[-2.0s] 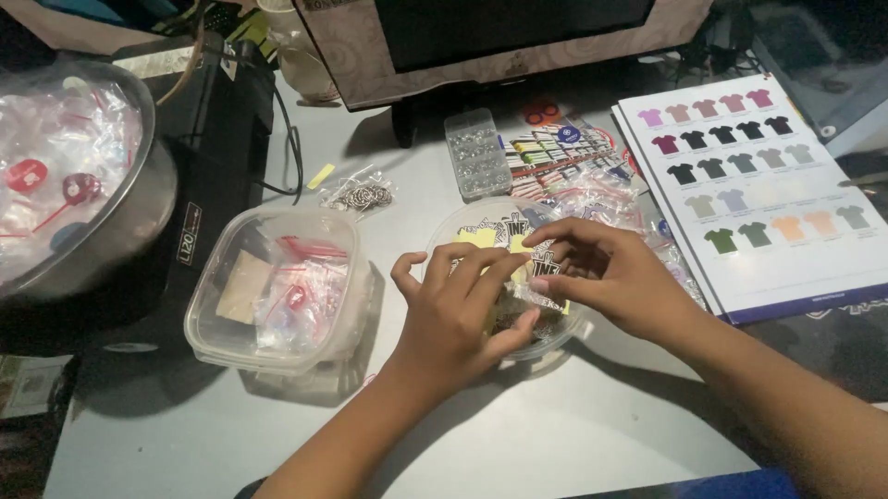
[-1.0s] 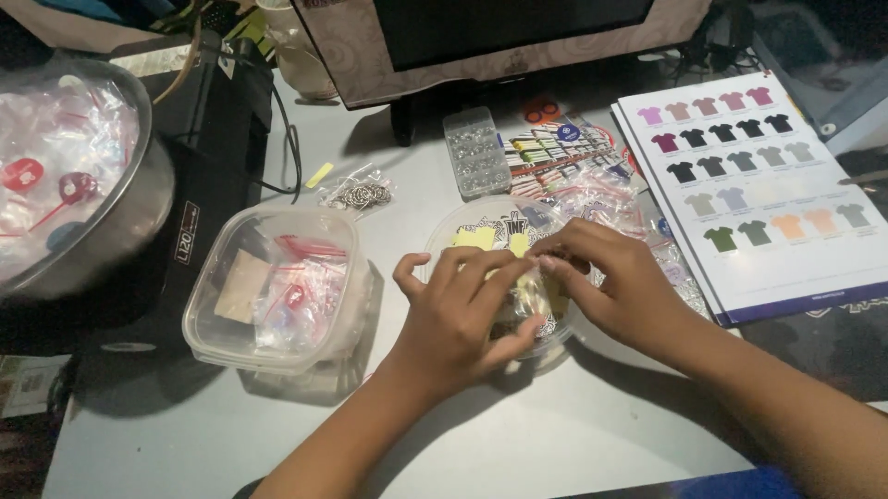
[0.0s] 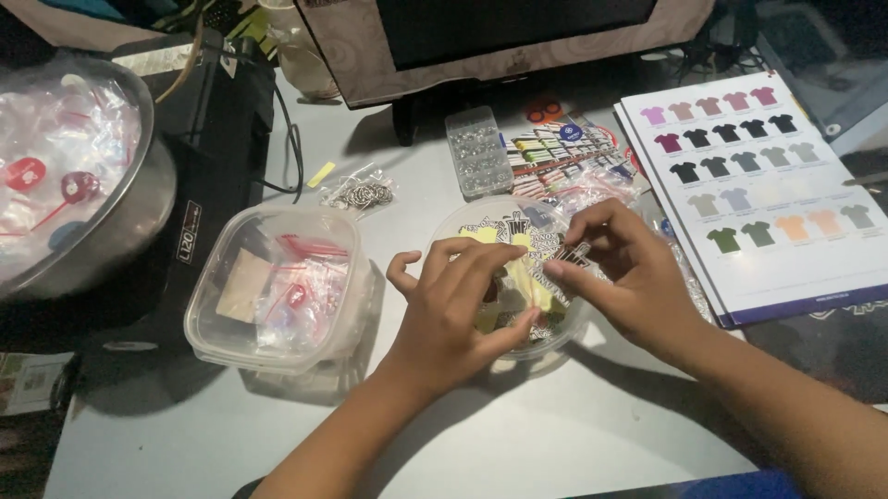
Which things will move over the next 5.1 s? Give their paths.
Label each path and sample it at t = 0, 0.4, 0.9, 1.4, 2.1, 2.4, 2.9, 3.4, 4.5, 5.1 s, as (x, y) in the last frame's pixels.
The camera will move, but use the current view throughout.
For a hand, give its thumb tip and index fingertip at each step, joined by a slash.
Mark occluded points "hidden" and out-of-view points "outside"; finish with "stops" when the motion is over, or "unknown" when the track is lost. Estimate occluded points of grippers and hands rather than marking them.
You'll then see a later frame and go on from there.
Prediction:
small clear zip bag with maroon round tag: (511, 291) (530, 311) (517, 313) (518, 309) (508, 304) (510, 291) (514, 290) (513, 287) (524, 305) (529, 309)
black-and-white logo sticker: (570, 255) (560, 277) (563, 275) (562, 274) (551, 263) (572, 239) (566, 257) (557, 267) hidden hidden
left hand: (532, 310)/(523, 252) (549, 319)/(540, 271) (539, 316)/(531, 274) (524, 302)/(523, 292) (523, 302)/(515, 291) (518, 296)/(511, 286) (523, 295)/(516, 284) (519, 291)/(515, 278) (523, 292)/(523, 284) (530, 296)/(530, 287)
right hand: (552, 269)/(571, 240) (543, 290)/(534, 251) (534, 294)/(543, 289) (536, 288)/(528, 284) (548, 271)/(533, 283) (565, 257)/(568, 243) (547, 270)/(562, 255) (543, 278)/(553, 266) (537, 300)/(542, 289) (537, 309)/(543, 303)

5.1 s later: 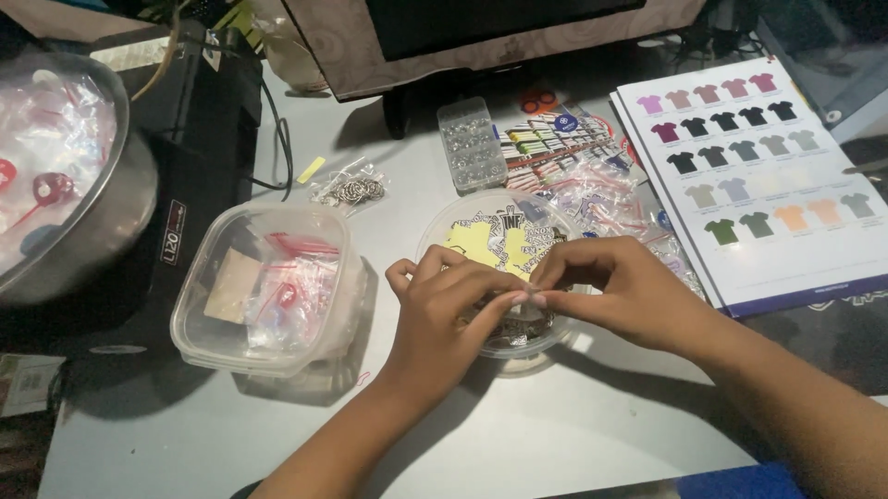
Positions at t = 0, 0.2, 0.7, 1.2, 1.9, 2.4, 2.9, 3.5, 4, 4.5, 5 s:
small clear zip bag with maroon round tag: (522, 308) (524, 307) (520, 300) (512, 287) (514, 292) (520, 289) (525, 299) (522, 305) (513, 273) stops
left hand: (523, 295)/(522, 285) (526, 296)/(525, 285) (522, 291)/(532, 278) (506, 287)/(497, 252) (509, 286)/(498, 255) (499, 287)/(490, 252) (525, 309)/(515, 266) (519, 297)/(515, 293) (519, 298)/(503, 241) (510, 289)/(506, 239) (510, 288)/(507, 237)
right hand: (530, 307)/(536, 300) (531, 305)/(529, 292) (532, 292)/(522, 273) (537, 279)/(541, 264) (534, 286)/(539, 279) (530, 288)/(530, 265) (540, 302)/(545, 286) (541, 307)/(535, 286) (542, 277)/(543, 272) (544, 269)/(535, 263) (547, 260)/(535, 261)

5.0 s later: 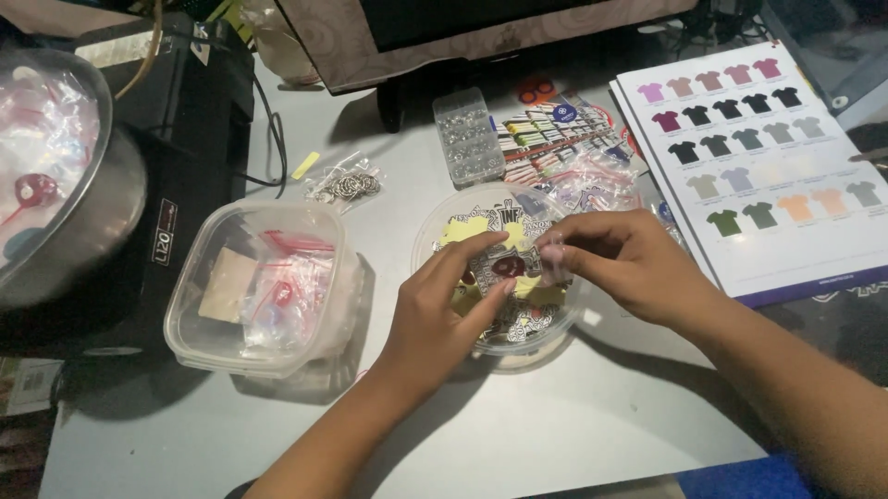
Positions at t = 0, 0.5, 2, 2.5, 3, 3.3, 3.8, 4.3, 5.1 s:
small clear zip bag with maroon round tag: (509, 266) (514, 273) (512, 273) (513, 306) (517, 313) (513, 292) (517, 279) (647, 154) hidden
left hand: (508, 285)/(504, 232) (491, 271)/(493, 252) (509, 283)/(501, 245) (510, 287)/(511, 281) (501, 275)/(509, 271) (498, 285)/(503, 275) (491, 270)/(488, 264) (493, 275)/(488, 282) (320, 212)/(310, 215)
right hand: (546, 255)/(533, 256) (550, 256)/(535, 259) (537, 251)/(531, 245) (521, 295)/(518, 285) (524, 290)/(524, 286) (528, 282)/(522, 264) (530, 266)/(520, 257) (660, 131)/(657, 125) (596, 213)/(625, 170)

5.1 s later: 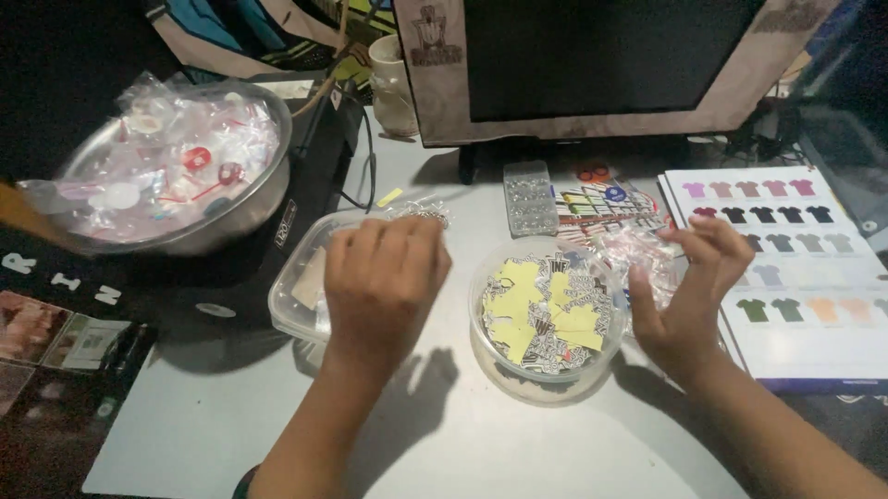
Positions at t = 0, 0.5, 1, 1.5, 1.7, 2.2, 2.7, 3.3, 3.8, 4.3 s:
small clear zip bag with red round tag: hidden hidden hidden hidden hidden (549, 303) (548, 294) (553, 314) (551, 318) (522, 290)
left hand: (434, 225)/(428, 224) (358, 307)/(362, 287) (396, 235)/(407, 217) (564, 323)/(562, 307) (560, 322)/(570, 307) (538, 298)/(536, 292) (531, 292)/(526, 248) (562, 335)/(557, 287) (553, 320)/(557, 296) (528, 307)/(524, 268)
right hand: (638, 269)/(666, 239) (600, 327)/(612, 321) (581, 329)/(596, 313) (552, 340)/(559, 308) (563, 324)/(559, 299) (579, 306)/(579, 282) (590, 300)/(585, 277) (577, 316)/(582, 299) (560, 330)/(561, 328) (558, 333)/(561, 306)

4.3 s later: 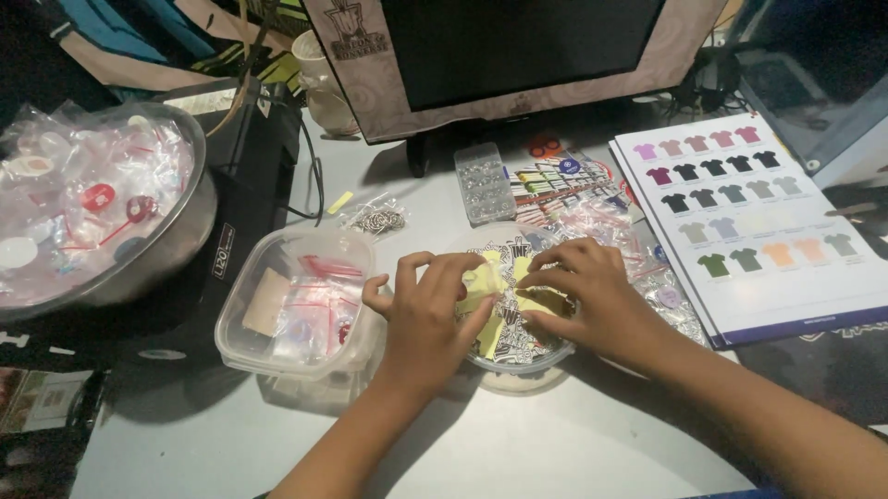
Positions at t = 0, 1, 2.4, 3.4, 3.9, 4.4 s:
black-and-white logo sticker: hidden hidden hidden (521, 247) (524, 270) (525, 283)
left hand: (488, 301)/(478, 262) (490, 300)/(479, 271) (492, 294)/(481, 260) (494, 296)/(485, 261) (499, 302)/(488, 257) (507, 308)/(494, 263)
right hand: (524, 321)/(524, 292) (665, 162)/(661, 166) (544, 272)/(543, 264) (527, 254)/(508, 239) (538, 264)/(539, 243) (532, 275)/(534, 253)

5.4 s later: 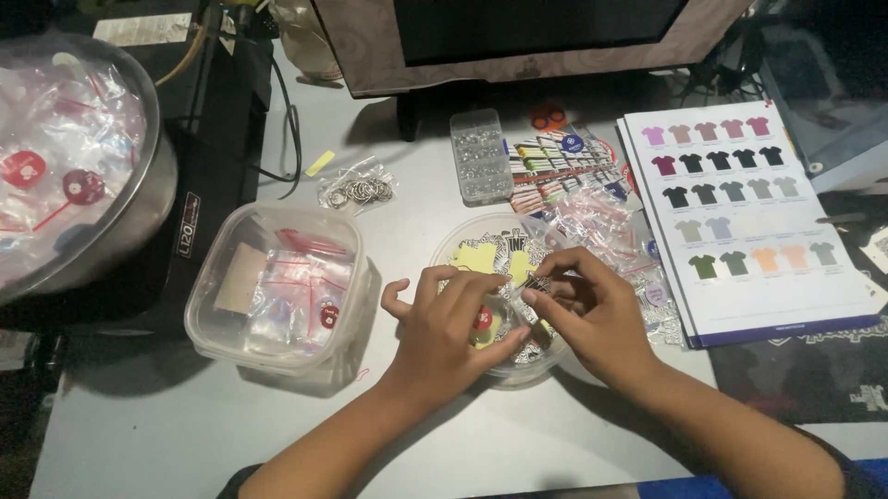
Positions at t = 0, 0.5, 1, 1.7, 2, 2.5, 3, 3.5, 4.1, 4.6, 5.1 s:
small clear zip bag with red round tag: (490, 317) (485, 317) (487, 319) (506, 331) (517, 334) (521, 330) (490, 313) (476, 290) (478, 294) (483, 302) (477, 294)
black-and-white logo sticker: (529, 291) (524, 290) (523, 285) (528, 310) hidden hidden hidden hidden hidden hidden hidden
black-and-white lettered sticker: hidden hidden hidden hidden hidden hidden hidden hidden (553, 260) (536, 292) (530, 270)
left hand: (525, 335)/(508, 284) (513, 330)/(505, 283) (518, 324)/(501, 281) (535, 338)/(511, 297) (538, 341)/(525, 306) (538, 341)/(526, 302) (526, 329)/(504, 280) (505, 312)/(490, 260) (508, 313)/(489, 267) (506, 320)/(500, 270) (502, 310)/(489, 263)
right hand: (531, 299)/(542, 276) (526, 305)/(533, 270) (526, 311)/(537, 296) (530, 322)/(514, 309) (518, 333)/(527, 320) (524, 328)/(528, 318) (530, 306)/(528, 286) (530, 316)/(535, 292) (548, 262)/(540, 251) (545, 285)/(524, 282) (541, 285)/(547, 258)

